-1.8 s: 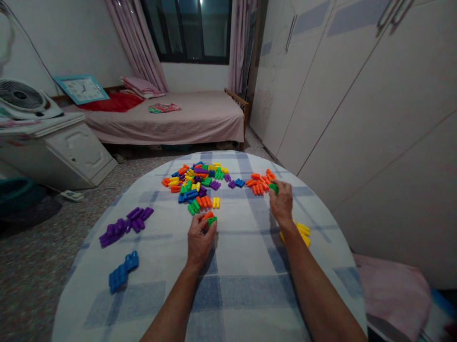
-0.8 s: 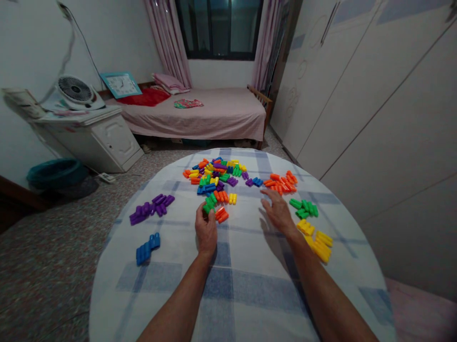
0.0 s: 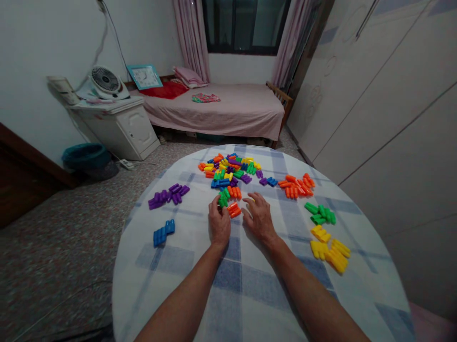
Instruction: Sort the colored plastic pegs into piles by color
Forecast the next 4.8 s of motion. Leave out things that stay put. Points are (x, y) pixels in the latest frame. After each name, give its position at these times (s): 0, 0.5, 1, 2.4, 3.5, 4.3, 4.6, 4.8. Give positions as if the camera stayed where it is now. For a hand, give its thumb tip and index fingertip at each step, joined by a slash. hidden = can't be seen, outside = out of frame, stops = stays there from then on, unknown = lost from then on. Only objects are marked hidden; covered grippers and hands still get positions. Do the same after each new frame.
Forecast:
yellow peg: hidden hidden (254, 207) (247, 187) (295, 221) (314, 246) (316, 250) (316, 250)
purple peg: (246, 179) (246, 179) (246, 179) (245, 195) stops
left hand: (223, 209)/(220, 196) (224, 209)/(220, 195) (225, 210)/(223, 196) (227, 212)/(230, 201) (228, 210)/(229, 202) (228, 210)/(229, 202) (227, 211)/(230, 202) (225, 210)/(226, 201)
right hand: (246, 210)/(242, 201) (247, 212)/(244, 204) (255, 210)/(253, 202) (253, 189)/(247, 183) (302, 229)/(297, 221) (309, 238)/(312, 230) (314, 218)/(320, 205) (303, 210)/(309, 197)

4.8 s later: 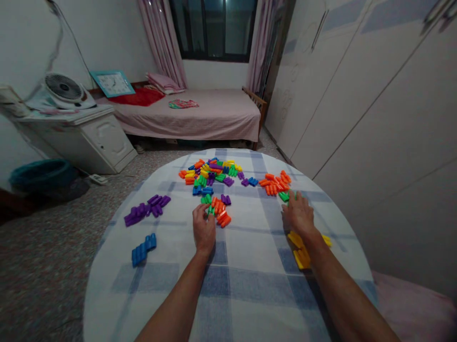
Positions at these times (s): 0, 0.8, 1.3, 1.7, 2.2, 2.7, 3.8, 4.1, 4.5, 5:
left hand: (209, 215)/(210, 206) (229, 219)/(221, 202) (229, 215)/(222, 201) (223, 218)/(221, 208) (224, 215)/(222, 204) (220, 202)/(218, 194) (226, 193)/(226, 187) (210, 192)/(209, 186) (207, 190)/(204, 188) (197, 192)/(198, 188)
right hand: (283, 205)/(287, 192) (244, 218)/(238, 216) stops

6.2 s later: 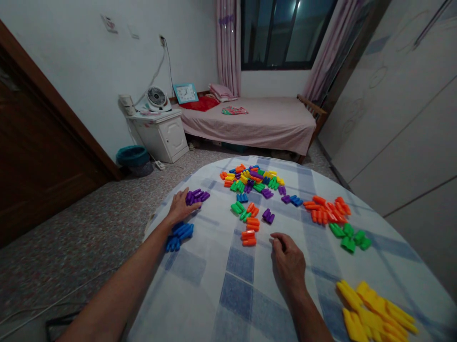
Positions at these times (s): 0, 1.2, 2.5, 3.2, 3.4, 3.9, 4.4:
purple peg: (286, 199) (286, 199) (286, 199) hidden hidden hidden (258, 222)
blue peg: (296, 200) (296, 200) (296, 200) (298, 201) (289, 200) (265, 197) (257, 212)
left hand: (200, 203)/(188, 189) (237, 204)/(238, 199) (270, 193)/(273, 188) (297, 208)/(303, 202) (297, 208)/(303, 205) (266, 202)/(272, 195) (255, 216)/(262, 212)
right hand: (276, 239)/(272, 237) (276, 239)/(272, 236) (277, 239)/(270, 237) (278, 240)/(270, 237) (278, 240)/(271, 237) (295, 238)/(291, 234) (292, 238)/(286, 234)

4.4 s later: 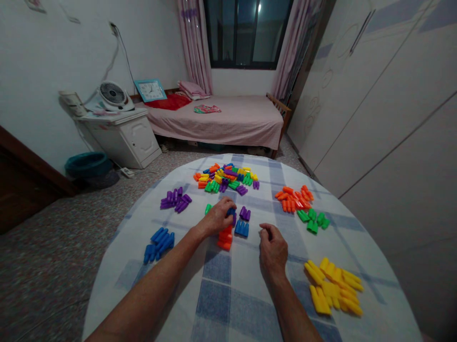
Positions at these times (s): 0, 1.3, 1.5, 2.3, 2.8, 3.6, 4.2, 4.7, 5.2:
purple peg: (245, 214) (245, 214) (245, 214) (245, 214) (245, 214) (231, 201) (222, 193) (173, 200) hidden
purple peg: (233, 220) (241, 270) (241, 270) (241, 270) (241, 269) hidden hidden hidden hidden
blue peg: (231, 211) hidden hidden (152, 231) (156, 232) hidden hidden hidden hidden
blue peg: (242, 229) (248, 233) (249, 233) (159, 232) hidden hidden hidden hidden hidden
left hand: (230, 215)/(236, 209) (249, 241)/(246, 228) (249, 236)/(248, 227) (159, 226)/(158, 223) (238, 265)/(239, 249) (248, 211)/(247, 210) (223, 197)/(223, 192) (175, 184)/(174, 189) (208, 206)/(211, 199)
right hand: (265, 230)/(260, 227) (259, 230)/(254, 226) (259, 230)/(254, 227) (259, 230)/(253, 227) (261, 230)/(255, 226) (264, 230)/(259, 224) (263, 230)/(258, 226) (261, 231)/(256, 227) (250, 233)/(246, 227)

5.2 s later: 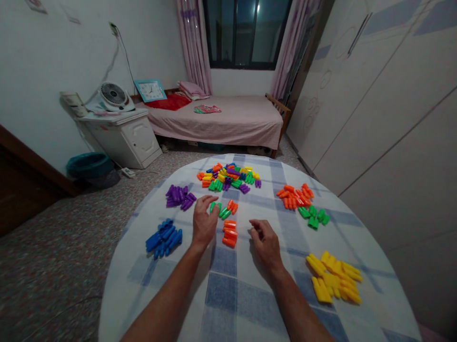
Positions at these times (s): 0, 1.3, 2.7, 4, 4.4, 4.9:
orange peg pair: (230, 234) (245, 226) (289, 205) stops
green peg: (224, 214) (224, 214) (224, 214) (259, 212) (294, 219) (333, 227)
left hand: (213, 204)/(216, 198) (211, 214)/(212, 206) (212, 214)/(212, 206) (223, 222)/(228, 221) stops
right hand: (254, 230)/(250, 224) (246, 229)/(247, 225) (250, 206)/(249, 196) (262, 219)/(258, 206) (324, 231)/(323, 224) (326, 224)/(336, 219)

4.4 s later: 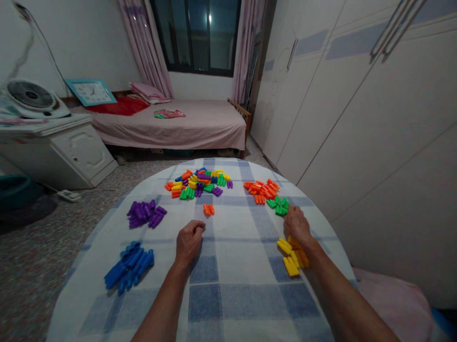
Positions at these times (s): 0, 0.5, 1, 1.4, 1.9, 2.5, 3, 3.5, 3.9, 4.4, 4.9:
orange peg: (208, 210) (208, 210) (208, 210) (208, 210) (212, 206) (256, 184) hidden hidden hidden hidden hidden
green peg: (264, 211) (295, 211) (300, 214) hidden hidden hidden hidden hidden hidden hidden hidden
left hand: (200, 228)/(205, 226) (200, 227)/(205, 225) (191, 226)/(196, 222) (191, 226)/(196, 221) (192, 226)/(197, 221) (192, 226)/(197, 221) (192, 226)/(198, 221) (194, 226)/(198, 220) (188, 204)/(186, 197) (194, 196)/(190, 187) (192, 210)/(189, 198)
right hand: (289, 216)/(288, 210) (290, 209)/(296, 204) (270, 203)/(278, 201) (260, 207)/(263, 200) (202, 217)/(202, 207) (255, 192)/(251, 184) (262, 194)/(259, 188) (233, 228)/(227, 220) (233, 228)/(227, 222) stops

